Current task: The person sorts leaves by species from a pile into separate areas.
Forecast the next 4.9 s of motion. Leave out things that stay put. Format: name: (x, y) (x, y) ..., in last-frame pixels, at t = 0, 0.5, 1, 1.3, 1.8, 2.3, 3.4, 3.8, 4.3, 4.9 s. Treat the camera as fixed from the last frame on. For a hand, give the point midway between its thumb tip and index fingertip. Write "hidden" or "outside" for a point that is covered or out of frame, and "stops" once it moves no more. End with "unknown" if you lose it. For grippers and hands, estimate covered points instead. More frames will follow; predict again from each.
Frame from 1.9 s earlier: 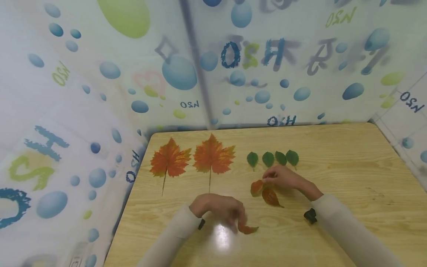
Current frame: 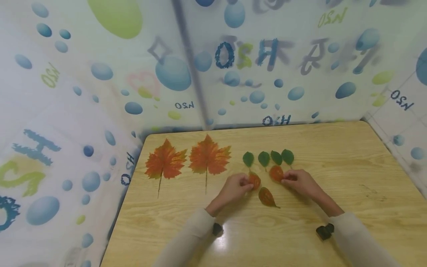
small orange leaf: (276, 174) (285, 175) (286, 175) (285, 176) (284, 176) (273, 178) stops
right hand: (278, 181) (286, 184) (286, 185) (286, 185) (284, 184) (273, 186) (272, 186) (272, 187) (271, 185) (272, 199)

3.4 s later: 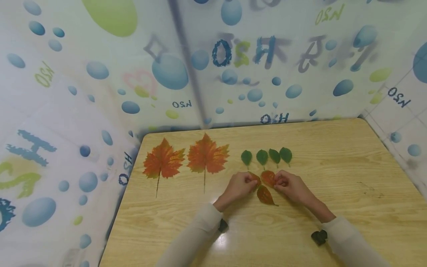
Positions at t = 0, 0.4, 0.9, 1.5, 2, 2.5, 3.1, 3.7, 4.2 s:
brown-green oval leaf: (266, 196) (266, 196) (266, 196) (266, 196) (265, 195) (266, 196) (283, 176) (283, 176) (278, 176)
right hand: (271, 185) (270, 185) (270, 184) (271, 198) (269, 206) (272, 205) (284, 185) (283, 181) (278, 183)

